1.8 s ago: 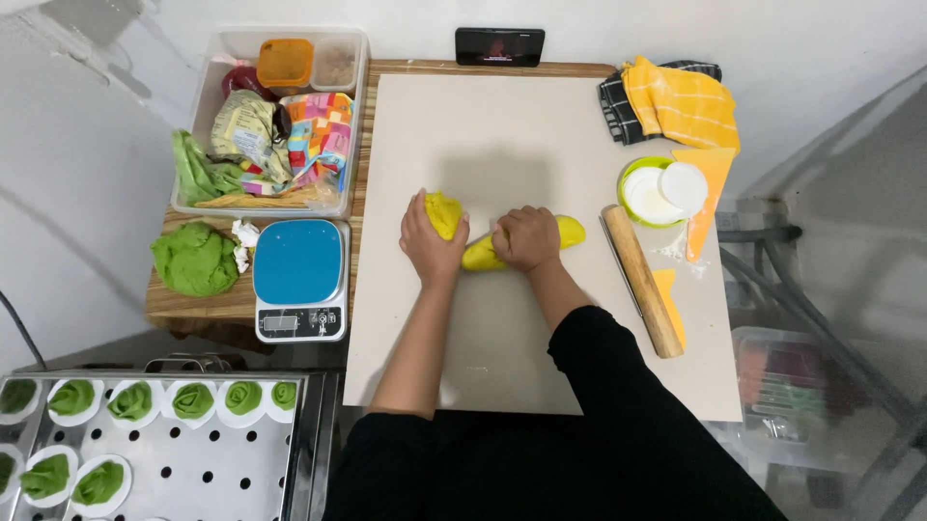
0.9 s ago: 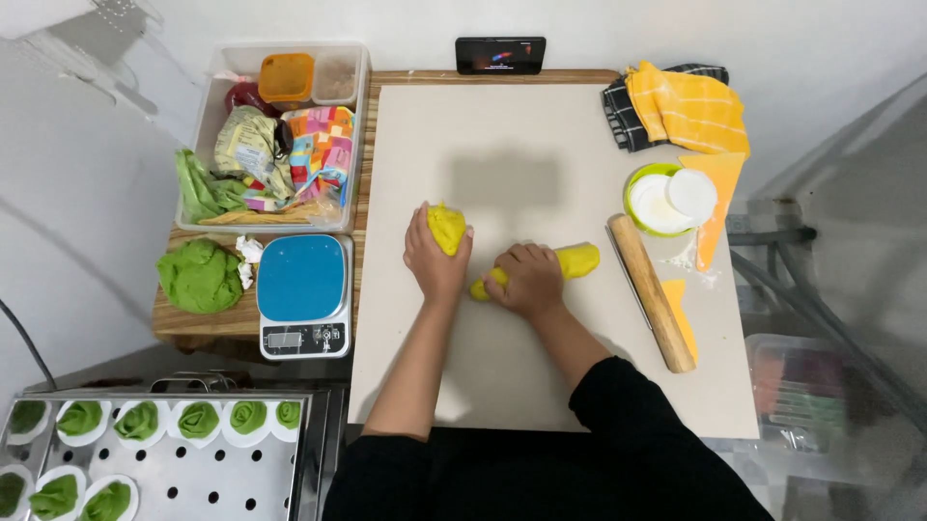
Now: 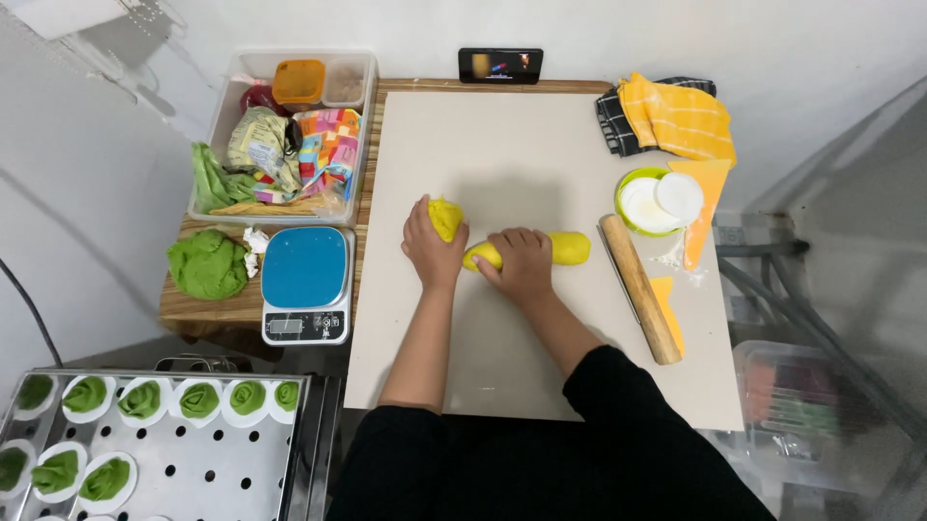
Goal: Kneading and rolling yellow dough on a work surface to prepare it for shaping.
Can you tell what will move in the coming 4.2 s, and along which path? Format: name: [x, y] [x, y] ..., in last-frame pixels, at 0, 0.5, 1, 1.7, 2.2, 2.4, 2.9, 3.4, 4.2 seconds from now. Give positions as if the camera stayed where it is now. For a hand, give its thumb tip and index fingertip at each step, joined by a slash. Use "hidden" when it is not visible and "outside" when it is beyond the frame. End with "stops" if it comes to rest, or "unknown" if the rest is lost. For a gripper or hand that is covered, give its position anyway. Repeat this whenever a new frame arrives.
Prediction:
yellow dough log: [527, 252] [536, 306] [529, 288] [530, 239] [537, 302] [536, 320] [534, 284] [529, 218] [530, 291]
left hand: [465, 223]/[426, 197] [501, 266]/[471, 231] [556, 302]/[519, 271] [533, 227]/[518, 212] [529, 298]/[522, 294] [545, 302]/[535, 293] [547, 279]/[532, 273] [540, 211]/[526, 204] [529, 287]/[516, 272]
right hand: [477, 258]/[492, 240] [515, 285]/[520, 276] [534, 271]/[539, 266] [534, 209]/[535, 207] [547, 292]/[551, 289] [546, 300]/[546, 288] [540, 270]/[546, 274] [538, 195]/[540, 197] [534, 291]/[537, 281]

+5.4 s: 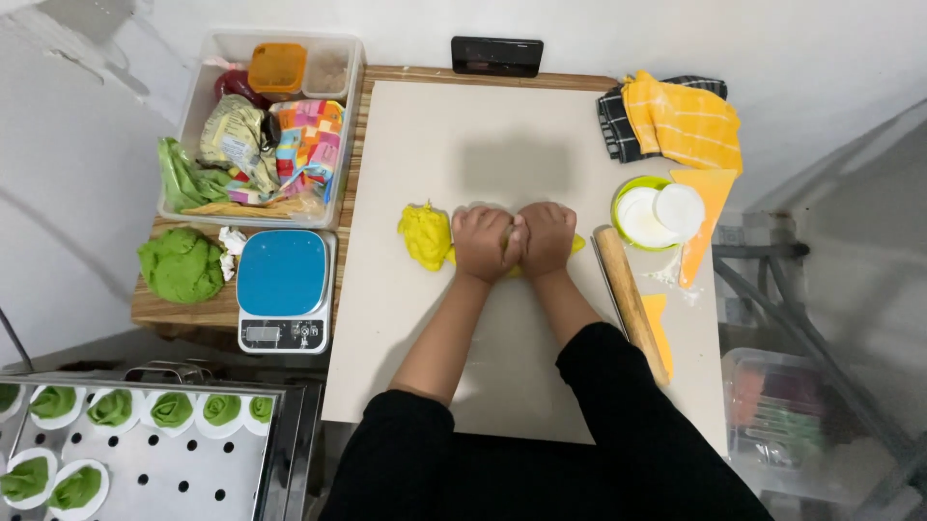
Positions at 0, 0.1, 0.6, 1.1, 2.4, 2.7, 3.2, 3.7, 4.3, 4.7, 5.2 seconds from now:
yellow dough log: [514, 250] [514, 248] [516, 319] [524, 347] [519, 312] [519, 335] [512, 273] [507, 241] [512, 310] [519, 350] [518, 294]
left hand: [519, 233]/[511, 223] [519, 226]/[509, 213] [526, 313]/[505, 315] [536, 344]/[526, 312] [523, 314]/[507, 305] [521, 332]/[511, 315] [515, 259]/[504, 253] [510, 216]/[496, 206] [525, 343]/[503, 302] [534, 352]/[516, 322] [529, 299]/[518, 270]
right hand: [517, 218]/[520, 222] [513, 209]/[517, 209] [528, 305]/[529, 312] [523, 331]/[527, 318] [522, 308]/[524, 304] [523, 333]/[524, 317] [511, 258]/[517, 248] [507, 206]/[507, 196] [515, 321]/[516, 296] [519, 331]/[519, 321] [518, 295]/[521, 283]

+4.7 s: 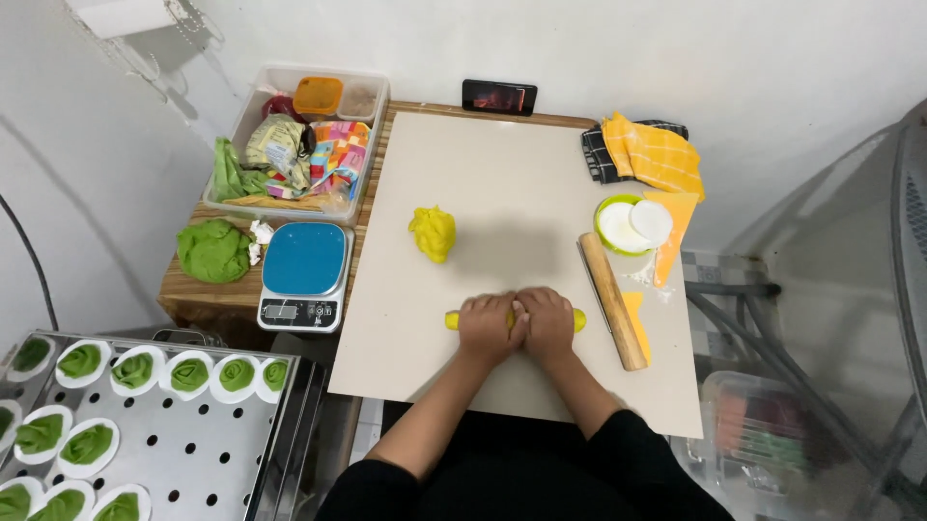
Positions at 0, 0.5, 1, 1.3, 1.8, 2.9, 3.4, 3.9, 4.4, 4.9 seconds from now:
yellow dough log: [516, 320] [515, 276] [514, 250] [514, 277] [516, 332] [511, 288] [513, 315] [509, 262] [512, 252] [513, 303]
left hand: [529, 315]/[514, 294] [525, 278]/[516, 256] [513, 228]/[506, 216] [512, 265]/[512, 261] [523, 333]/[513, 308] [524, 300]/[507, 263] [548, 324]/[533, 287] [539, 247]/[519, 213] [533, 225]/[500, 196] [552, 343]/[523, 296]
right hand: [516, 305]/[516, 300] [515, 278]/[518, 271] [519, 224]/[514, 220] [514, 264]/[511, 263] [508, 322]/[511, 306] [499, 284]/[501, 278] [509, 314]/[519, 300] [514, 251]/[511, 227] [507, 233]/[507, 214] [515, 320]/[520, 305]

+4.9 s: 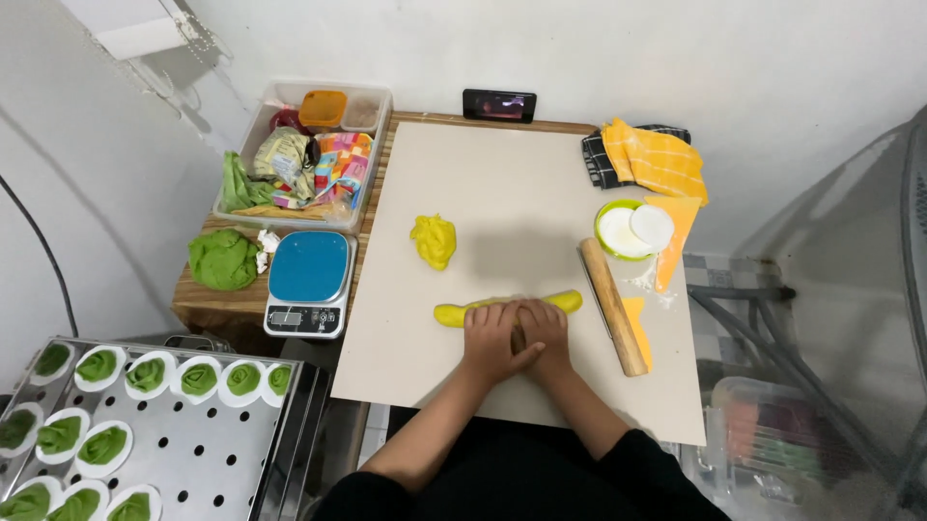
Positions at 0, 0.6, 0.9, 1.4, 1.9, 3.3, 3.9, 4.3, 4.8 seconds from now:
yellow dough log: [508, 308] [504, 284] [505, 262] [505, 299] [497, 302] [474, 287] [484, 291] [490, 294] [490, 296]
yellow dough lump: [433, 240] [433, 240] [433, 240] [433, 240] [433, 240] [433, 240] [547, 229] [651, 320] [652, 327]
left hand: [545, 349]/[517, 301] [532, 277]/[515, 248] [527, 245]/[513, 224] [530, 320]/[512, 292] [512, 321]/[487, 296] [518, 291]/[493, 253] [521, 300]/[495, 288] [526, 299]/[504, 280] [517, 311]/[494, 289]
right hand: [512, 325]/[517, 310] [515, 260]/[516, 249] [514, 237]/[515, 222] [509, 308]/[514, 289] [515, 317]/[520, 294] [433, 218]/[464, 186] [532, 222]/[558, 199] [638, 318]/[660, 289] [568, 309]/[577, 291]

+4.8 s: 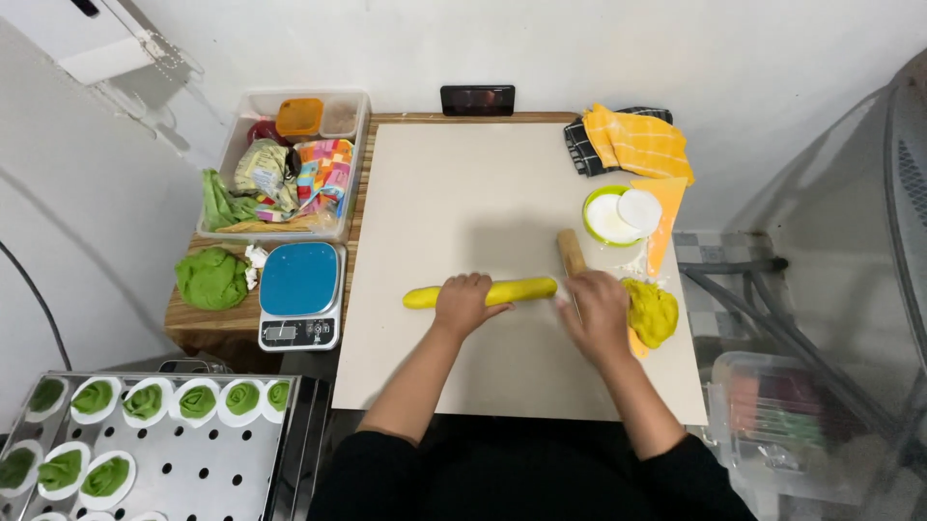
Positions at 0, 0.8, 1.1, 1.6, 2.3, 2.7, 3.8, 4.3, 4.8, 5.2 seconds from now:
yellow dough log: [481, 292] [459, 280] [453, 242] [459, 260] [465, 287] [455, 245] [463, 301] [461, 279] [457, 246] [460, 269]
left hand: [509, 305]/[485, 284] [477, 282]/[468, 252] [462, 207]/[453, 191] [467, 247]/[460, 230] [481, 312]/[465, 274] [458, 218]/[451, 202] [477, 341]/[474, 309] [493, 274]/[464, 233] [469, 203]/[442, 179] [485, 256]/[454, 226]
right hand: [559, 299]/[566, 280] [476, 276]/[475, 254] [462, 205]/[468, 193] [468, 244]/[468, 230] [476, 309]/[482, 275] [457, 219]/[466, 203] [484, 340]/[481, 306] [458, 278]/[454, 247] [449, 226]/[448, 199] [454, 268]/[455, 241]

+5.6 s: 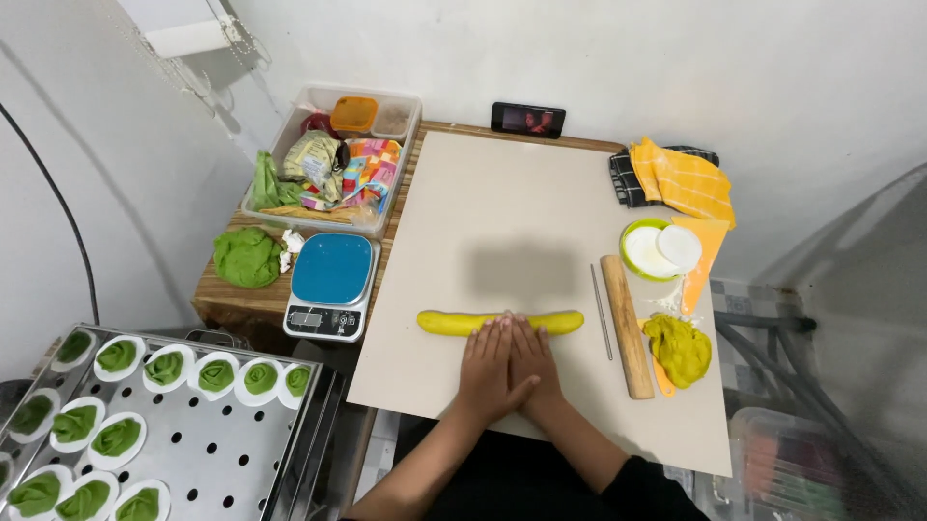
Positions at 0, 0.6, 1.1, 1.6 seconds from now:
yellow dough log: [501, 323] [497, 269] [498, 292] [454, 260]
left hand: [542, 379]/[510, 323] [514, 242]/[494, 211] [509, 317]/[493, 266] [442, 296]/[424, 280]
right hand: [493, 365]/[501, 327] [491, 255]/[496, 228] [503, 309]/[499, 283] [490, 229]/[481, 217]

